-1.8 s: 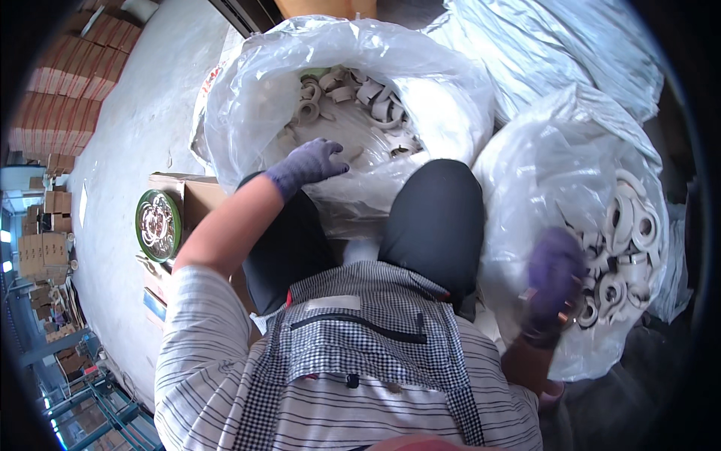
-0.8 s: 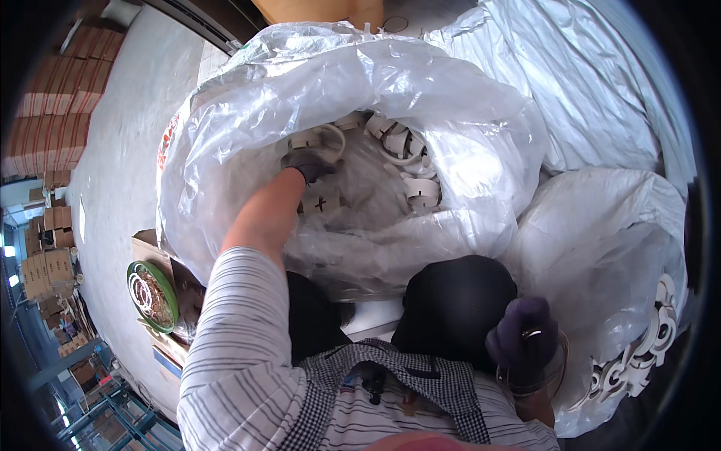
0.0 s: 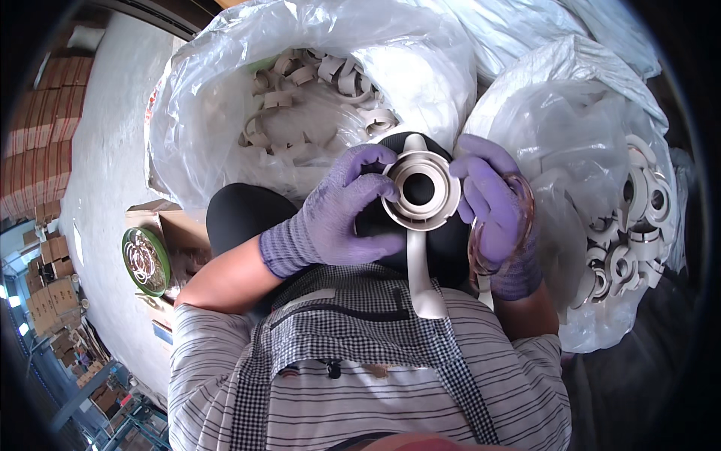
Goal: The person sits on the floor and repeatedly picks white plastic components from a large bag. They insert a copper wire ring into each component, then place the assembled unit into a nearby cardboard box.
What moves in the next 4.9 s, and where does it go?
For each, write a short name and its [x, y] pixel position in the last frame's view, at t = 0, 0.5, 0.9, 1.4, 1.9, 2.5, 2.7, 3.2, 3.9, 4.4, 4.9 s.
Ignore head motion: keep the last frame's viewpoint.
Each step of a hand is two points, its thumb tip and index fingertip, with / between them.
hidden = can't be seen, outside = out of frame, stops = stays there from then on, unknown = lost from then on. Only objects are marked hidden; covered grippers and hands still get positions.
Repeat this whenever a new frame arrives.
white plastic component with handle: [420, 194] [428, 212] [430, 209] [430, 209] [430, 209] [430, 209] [430, 209] [430, 209] [430, 209] [436, 210] [433, 216]
copper wire ring: hidden [471, 226] [458, 193] [441, 179] [452, 198] [470, 226] [464, 225] [464, 227] [436, 233] [429, 207] [429, 209]
copper wire ring: [501, 223] [499, 223] [518, 219] [562, 252] [524, 249] [523, 264] [521, 266] [519, 274] [499, 274] [479, 262] [475, 262]
left hand: [393, 233]/[396, 193] [429, 277]/[425, 204] [395, 186]/[410, 187] [378, 183]/[400, 186] [387, 188]/[416, 196] [362, 179]/[406, 176] [367, 179]/[398, 157] [397, 208]/[400, 153] [408, 229]/[409, 201] [408, 183]/[413, 154] [400, 191]/[409, 166]
right hand: [475, 169]/[464, 138] [489, 169]/[482, 141] [559, 192]/[538, 163] [591, 200]/[593, 175] [510, 190]/[498, 169] [505, 219]/[505, 197] [503, 222]/[502, 198] [511, 232]/[504, 207] [492, 244]/[479, 200] [444, 214]/[457, 163] [455, 216]/[456, 166]

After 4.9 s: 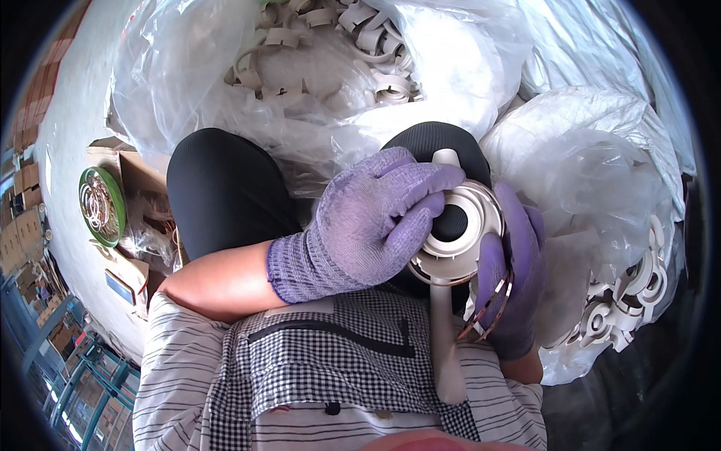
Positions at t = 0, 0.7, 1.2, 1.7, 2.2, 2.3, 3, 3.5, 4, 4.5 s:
white plastic component with handle: [451, 235] [450, 233] [448, 228] [452, 225] [464, 230] [463, 231] [462, 229] [453, 229] [449, 192] [456, 251]
copper wire ring: [455, 231] [449, 232] [446, 226] [451, 223] [464, 229] [463, 230] [462, 227] [456, 228] [454, 197] [422, 289]
copper wire ring: [487, 307] [482, 305] [482, 283] [488, 275] [494, 276] [493, 276] [489, 271] [490, 268] [488, 250] [492, 286]
left hand: [430, 202]/[449, 173] [417, 203]/[437, 182] [416, 287]/[439, 176] [423, 285]/[441, 173] [433, 244]/[457, 180] [427, 219]/[454, 180] [431, 223]/[456, 175] [442, 265]/[470, 167] [437, 239]/[461, 145] [433, 292]/[446, 207]
right hand: [478, 245]/[501, 190] [453, 267]/[496, 187] [444, 279]/[482, 185] [449, 273]/[485, 186] [447, 279]/[482, 181] [445, 277]/[483, 181] [446, 273]/[484, 177] [445, 262]/[479, 170] [443, 237]/[488, 140] [471, 300]/[546, 290]

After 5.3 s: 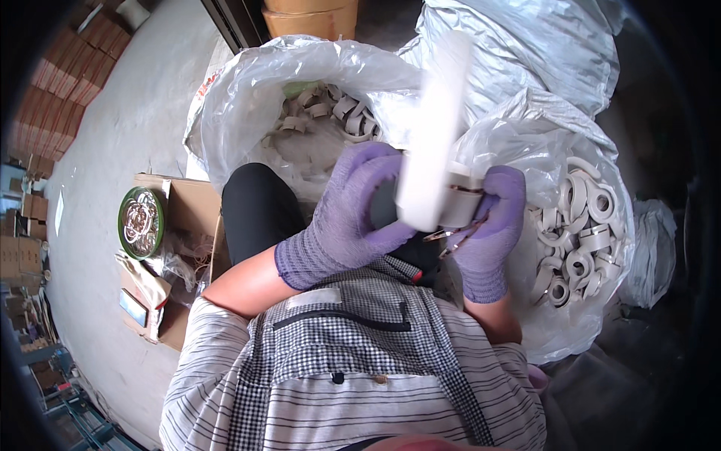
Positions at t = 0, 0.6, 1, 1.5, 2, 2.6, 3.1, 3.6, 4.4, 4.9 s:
white plastic component with handle: [437, 175] [406, 209] [507, 197] [603, 240] hidden hidden hidden hidden hidden hidden
white plastic component with handle: hidden hidden hidden hidden hidden hidden hidden hidden [339, 131] [348, 109]
copper wire ring: [460, 188] [435, 205] [515, 194] hidden hidden hidden hidden hidden hidden hidden
copper wire ring: [456, 237] [447, 251] [507, 237] [597, 266] [604, 295] [403, 141] [422, 106] [463, 109] [426, 166] [446, 174]
large clear plastic bag of components: [315, 122] [315, 122] [315, 122] [315, 122] [315, 122] [313, 129] [297, 119] [312, 124] [332, 122] [332, 122]
left hand: [412, 220]/[403, 159] [401, 227]/[398, 192] [388, 231]/[389, 181] [375, 231]/[378, 200] [305, 156]/[303, 132] [273, 118]/[256, 91] [272, 114]/[254, 95] [288, 115]/[275, 95] [339, 146]/[344, 132] [355, 125]/[357, 121]
right hand: [440, 198]/[478, 179] [438, 212]/[463, 193] [518, 216]/[544, 193] [611, 250]/[617, 246] [620, 249]/[623, 236] [395, 130]/[413, 106] [408, 86]/[405, 82] [445, 98]/[444, 88] [418, 131]/[401, 134] [434, 126]/[416, 124]

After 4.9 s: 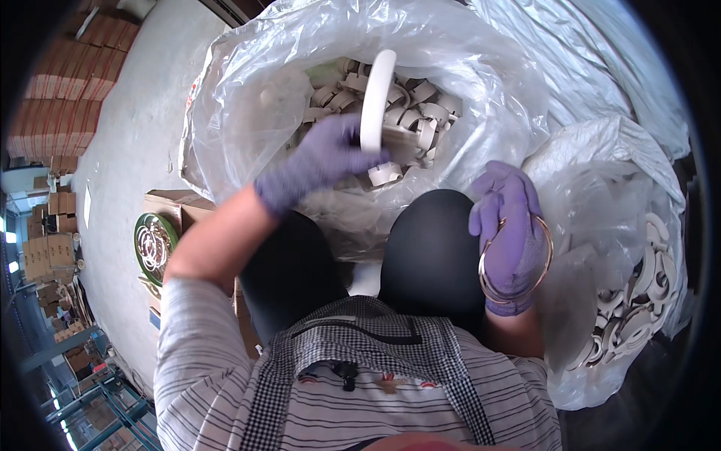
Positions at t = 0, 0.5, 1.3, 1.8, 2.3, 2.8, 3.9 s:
white plastic component with handle: [385, 133] [450, 278] [458, 288] [458, 288] [458, 288] [458, 288] [464, 259]
copper wire ring: hidden [480, 309] [470, 280] [465, 284] [473, 282] [468, 313] [470, 260]
copper wire ring: [516, 259] [492, 307] [505, 307] [556, 334] [506, 329] [496, 335] [488, 298]
left hand: [396, 161]/[399, 146] [439, 307]/[451, 234] [436, 280]/[436, 265] [420, 259]/[427, 259] [427, 246]/[431, 268] [450, 311]/[465, 274] [436, 247]/[444, 227]
right hand: [512, 179]/[486, 170] [472, 247]/[468, 219] [521, 285]/[535, 255] [551, 274]/[549, 255] [506, 274]/[518, 249] [497, 277]/[504, 264] [479, 274]/[489, 243]

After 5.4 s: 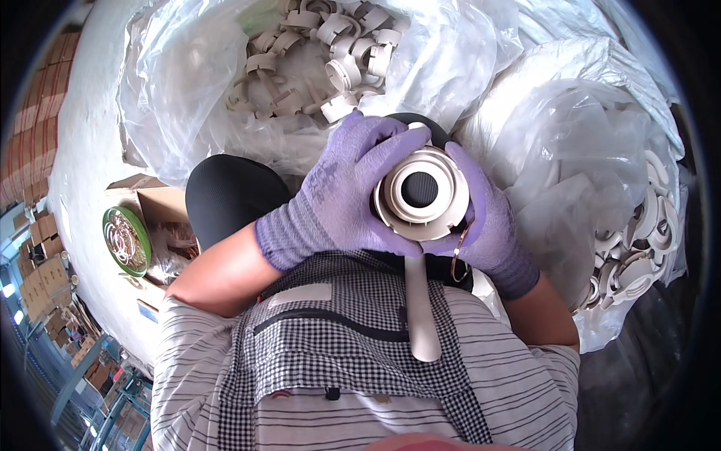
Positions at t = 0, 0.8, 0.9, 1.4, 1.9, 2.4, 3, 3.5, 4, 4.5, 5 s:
white plastic component with handle: [420, 200] [406, 199] [401, 193] [351, 305] [659, 239] [684, 263] [683, 227] stops
white plastic component with handle: hidden hidden hidden hidden hidden [335, 115] [329, 104] [377, 172] [427, 215] [439, 243] [439, 243]
copper wire ring: [420, 194] [408, 196] [403, 192] [366, 326] [673, 245] hidden hidden hidden hidden hidden hidden
copper wire ring: [460, 254] [448, 262] [447, 262] [547, 272] [616, 277] [657, 279] [482, 223] [466, 235] [468, 229] [452, 216] [446, 215]
left hand: [416, 251]/[425, 139] [406, 237]/[403, 149] [400, 235]/[394, 138] [255, 320]/[411, 235] [353, 267]/[408, 180] [303, 99]/[291, 76] [335, 85]/[329, 95] [382, 232]/[357, 188] [291, 182]/[325, 89] [384, 368]/[440, 294] [410, 207]/[404, 163]
right hand: [417, 243]/[447, 145] [409, 236]/[446, 149] [403, 237]/[441, 146] [405, 326]/[454, 312] [647, 272]/[663, 274] [674, 284]/[684, 280] [501, 195]/[494, 168] [489, 187]/[472, 147] [474, 190]/[465, 162] [423, 136]/[422, 133] [472, 173]/[469, 122]

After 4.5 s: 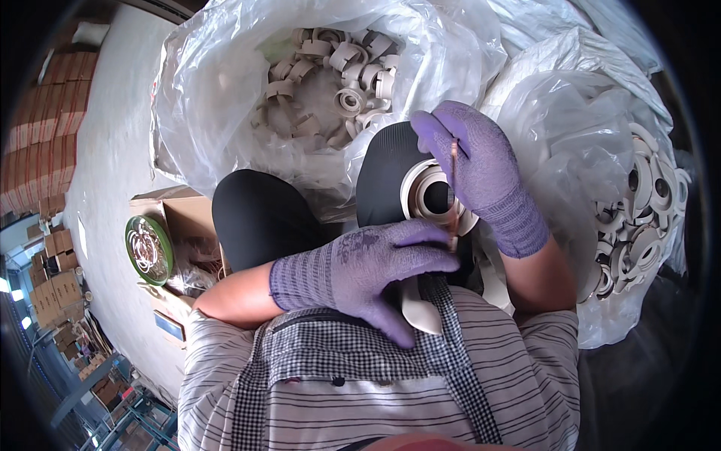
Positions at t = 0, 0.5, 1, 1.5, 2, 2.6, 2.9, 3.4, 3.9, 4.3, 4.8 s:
white plastic component with handle: [433, 203] [433, 203] [433, 203] [433, 203] [433, 203] [433, 203] [433, 203] [430, 182] stops
copper wire ring: [454, 194] [446, 188] [456, 184] [456, 182] [469, 190] [475, 214] [456, 206] [443, 178] [442, 176] [447, 181] [444, 188]
left hand: [403, 348]/[451, 269] [415, 181]/[408, 150] [420, 188]/[410, 150] [415, 181]/[408, 147] [399, 174]/[422, 148] [425, 216]/[433, 184] [438, 178]/[438, 157] [404, 174]/[405, 143] [415, 164]/[412, 154] [414, 162]/[418, 156] [413, 161]/[410, 154]
right hand: [422, 132]/[422, 131] [464, 151]/[455, 110] [503, 194]/[506, 138] [507, 195]/[505, 161] [511, 210]/[510, 194] [498, 214]/[502, 201] [488, 230]/[502, 181] [458, 180]/[466, 127] [453, 184]/[463, 124] [471, 176]/[461, 140] [462, 197]/[469, 135]

